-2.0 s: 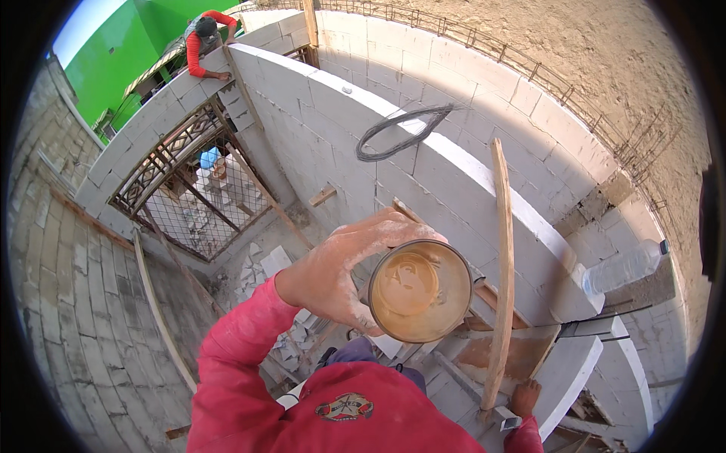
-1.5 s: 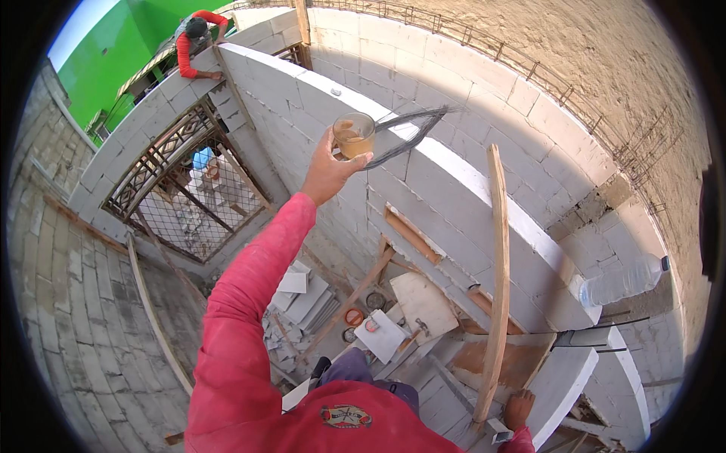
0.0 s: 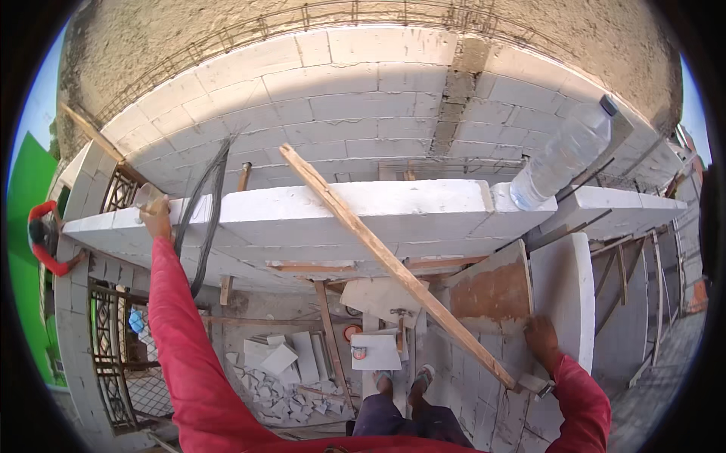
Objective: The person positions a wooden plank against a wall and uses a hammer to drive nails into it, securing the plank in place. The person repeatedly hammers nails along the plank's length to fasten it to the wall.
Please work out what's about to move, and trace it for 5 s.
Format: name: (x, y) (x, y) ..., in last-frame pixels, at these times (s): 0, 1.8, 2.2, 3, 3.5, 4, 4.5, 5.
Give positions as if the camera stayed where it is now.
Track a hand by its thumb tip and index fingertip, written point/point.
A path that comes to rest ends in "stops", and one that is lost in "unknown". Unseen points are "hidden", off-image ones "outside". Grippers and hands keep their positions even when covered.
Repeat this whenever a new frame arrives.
left hand: (164, 198)/(147, 201) (408, 363)/(406, 357) (502, 321)/(491, 310) (533, 312)/(507, 295) (536, 310)/(511, 291) (536, 310)/(511, 292) (532, 312)/(504, 296) (507, 308)/(494, 290)
right hand: (526, 332)/(527, 329) (530, 329)/(531, 326) (524, 327)/(524, 325) (527, 328)/(526, 322) (532, 330)/(533, 323) (553, 336)/(551, 328) (579, 350)/(586, 332) (563, 353)/(581, 334)

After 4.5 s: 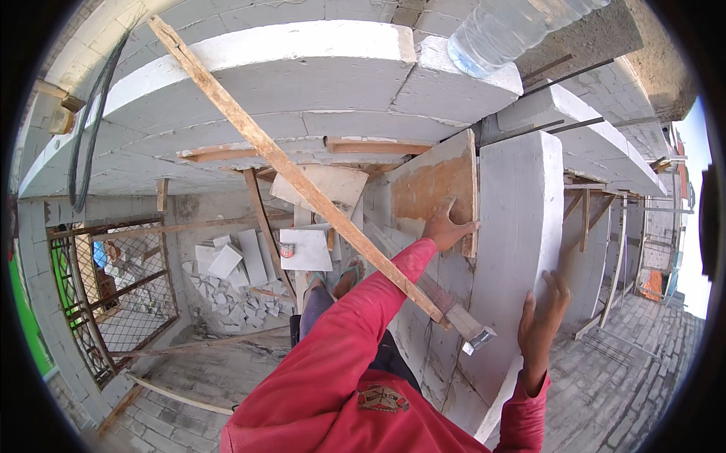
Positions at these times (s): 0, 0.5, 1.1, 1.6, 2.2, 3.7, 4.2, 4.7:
left hand: (477, 226)/(446, 199) (447, 214)/(433, 190) (433, 214)/(431, 192) (451, 228)/(436, 201) (420, 222)/(418, 207) (366, 237)/(365, 225) (407, 218)/(406, 205) (438, 208)/(432, 189)
right hand: (531, 295)/(544, 274) (510, 294)/(537, 275) (508, 298)/(534, 280) (510, 307)/(534, 287) (509, 304)/(533, 285) (519, 306)/(526, 286) (512, 303)/(533, 286) (509, 290)/(528, 278)

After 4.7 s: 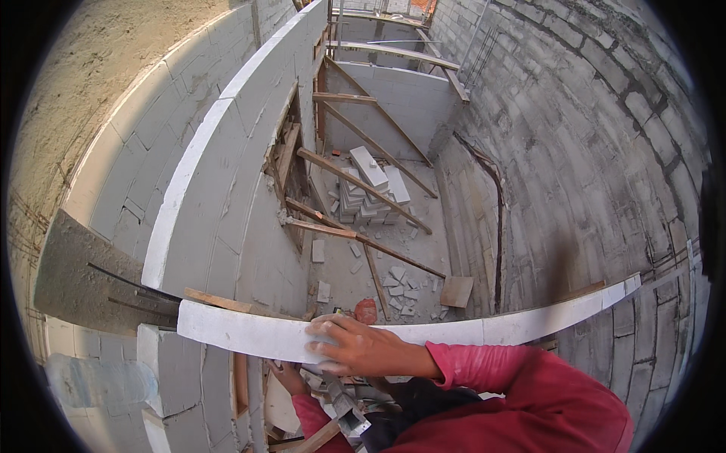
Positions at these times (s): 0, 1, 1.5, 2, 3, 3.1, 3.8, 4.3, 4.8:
orange-brown cement-stained plywood plank: hidden (267, 342) (267, 351) (270, 349) (268, 351) (270, 350) (268, 354) (264, 351) (269, 368)
left hand: (282, 354)/(269, 348) (291, 340)/(269, 341) (296, 334)/(275, 338) (297, 329)/(274, 332) (293, 332)/(270, 335) (294, 331)/(271, 334) (294, 336)/(273, 341) (296, 345)/(270, 350) (297, 372)/(276, 371)
right hand: (326, 367)/(315, 345) (338, 350)/(319, 335) (346, 329)/(322, 320) (341, 311)/(323, 298) (335, 316)/(320, 300) (337, 315)/(322, 300) (343, 325)/(322, 315) (348, 335)/(324, 325) (342, 353)/(318, 338)

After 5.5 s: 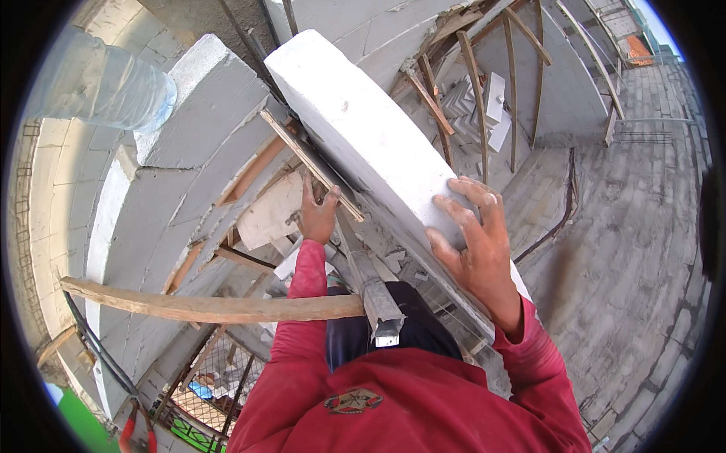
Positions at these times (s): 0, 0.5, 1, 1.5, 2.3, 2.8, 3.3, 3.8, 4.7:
orange-brown cement-stained plywood plank: (311, 165) (320, 154) (323, 152) (323, 150) (328, 151) (332, 153) (329, 218) (337, 174) (325, 207)
left hand: (335, 188)/(307, 172) (345, 176)/(315, 159) (348, 175)/(317, 156) (356, 168)/(323, 153) (360, 163)/(321, 145) (358, 155)/(316, 136) (357, 188)/(316, 154) (340, 152)/(335, 129) (322, 188)/(309, 160)
right hand: (434, 233)/(440, 200) (425, 238)/(437, 202) (426, 236)/(437, 202) (440, 223)/(447, 195) (499, 334)/(512, 323) (392, 256)/(392, 250) (356, 192)/(357, 182) (343, 178)/(342, 171) (344, 182)/(344, 175)

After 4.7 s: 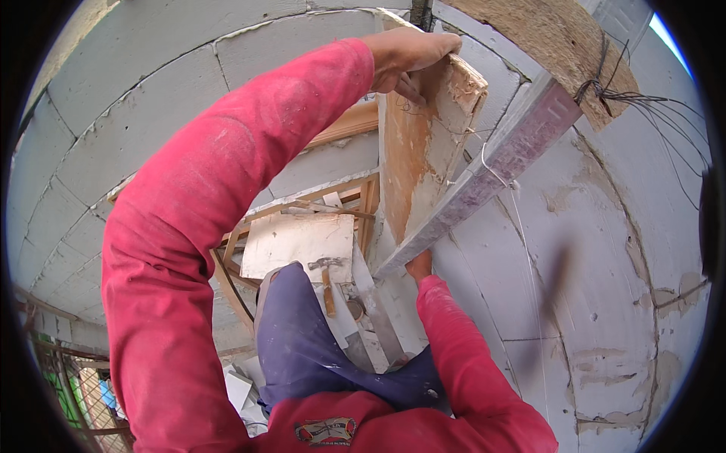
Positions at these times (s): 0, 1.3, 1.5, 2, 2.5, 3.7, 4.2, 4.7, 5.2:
orange-brown cement-stained plywood plank: (422, 147) (439, 153) (448, 125) (448, 140) (457, 151) (469, 139) (475, 130) (473, 126) (464, 141)
left hand: (458, 43)/(435, 58) (483, 65)/(448, 70) (399, 130)/(386, 128) (443, 243)/(414, 188) (445, 243)/(421, 191) (446, 243)/(427, 191) (441, 242)/(423, 191) stops
right hand: (403, 249)/(406, 241) (422, 244)/(431, 239) (421, 247)/(434, 240) (432, 253)/(442, 245) (436, 258)/(444, 251) (428, 269)/(434, 262) (416, 265)/(423, 255) (414, 266)/(421, 258) (416, 286)/(419, 281)

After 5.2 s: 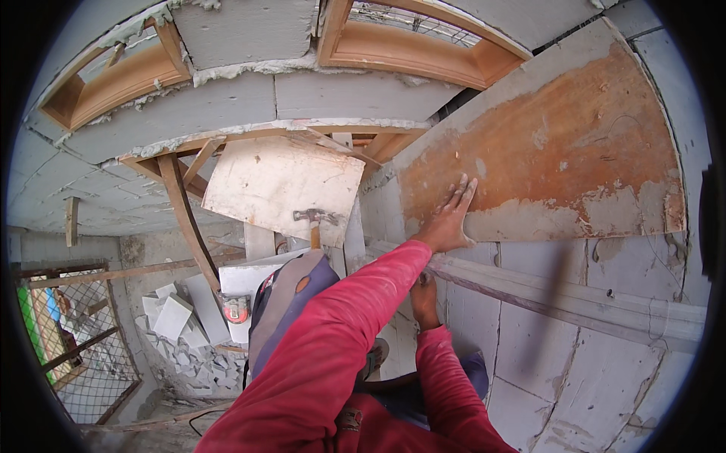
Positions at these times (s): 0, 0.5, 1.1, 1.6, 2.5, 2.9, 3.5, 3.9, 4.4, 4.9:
orange-brown cement-stained plywood plank: (544, 153) (544, 153) (526, 159) (512, 164) (493, 178) (485, 178) (473, 174) (474, 178) (476, 177) (480, 182)
right hand: (413, 272)/(414, 265) (393, 284)/(396, 279) (384, 284)/(385, 283) (425, 261)/(427, 253) (466, 242)/(465, 192) (482, 244)/(475, 193) (483, 228)/(493, 191) (471, 209)/(494, 201) (468, 216)/(483, 212) (467, 217)/(473, 217)

